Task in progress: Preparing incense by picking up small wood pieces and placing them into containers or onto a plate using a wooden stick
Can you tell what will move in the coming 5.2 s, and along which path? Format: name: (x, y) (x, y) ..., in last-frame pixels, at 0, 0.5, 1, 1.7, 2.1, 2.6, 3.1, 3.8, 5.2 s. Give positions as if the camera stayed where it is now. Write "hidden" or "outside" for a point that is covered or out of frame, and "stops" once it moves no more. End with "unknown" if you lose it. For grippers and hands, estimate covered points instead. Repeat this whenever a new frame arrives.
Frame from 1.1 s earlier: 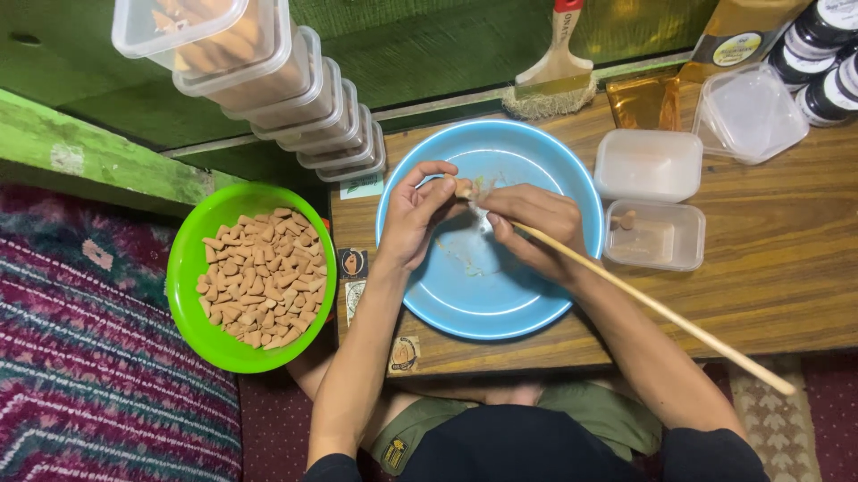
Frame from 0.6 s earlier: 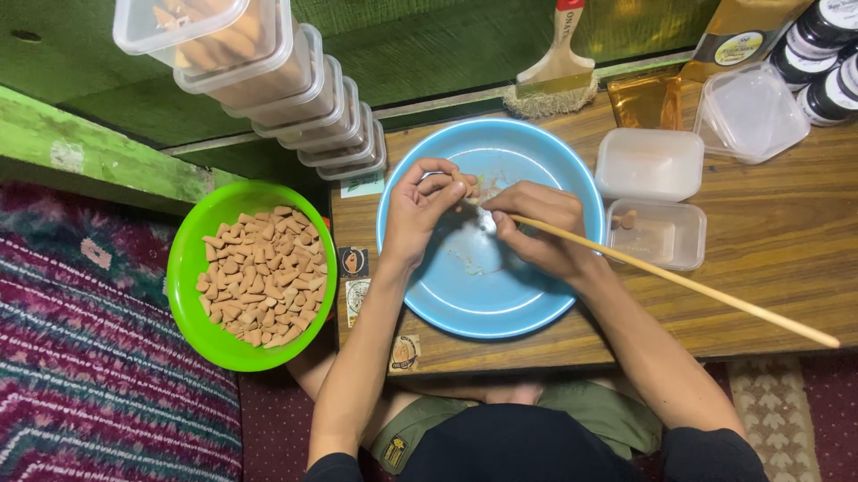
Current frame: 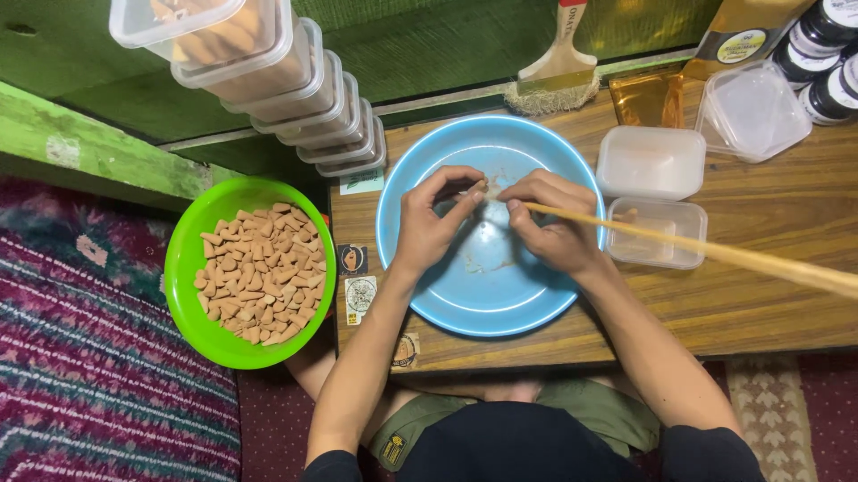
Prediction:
long wooden stick: (677, 241) (676, 258) (677, 255) (679, 237) (675, 252) (678, 237) (679, 250) (679, 234) (674, 235)

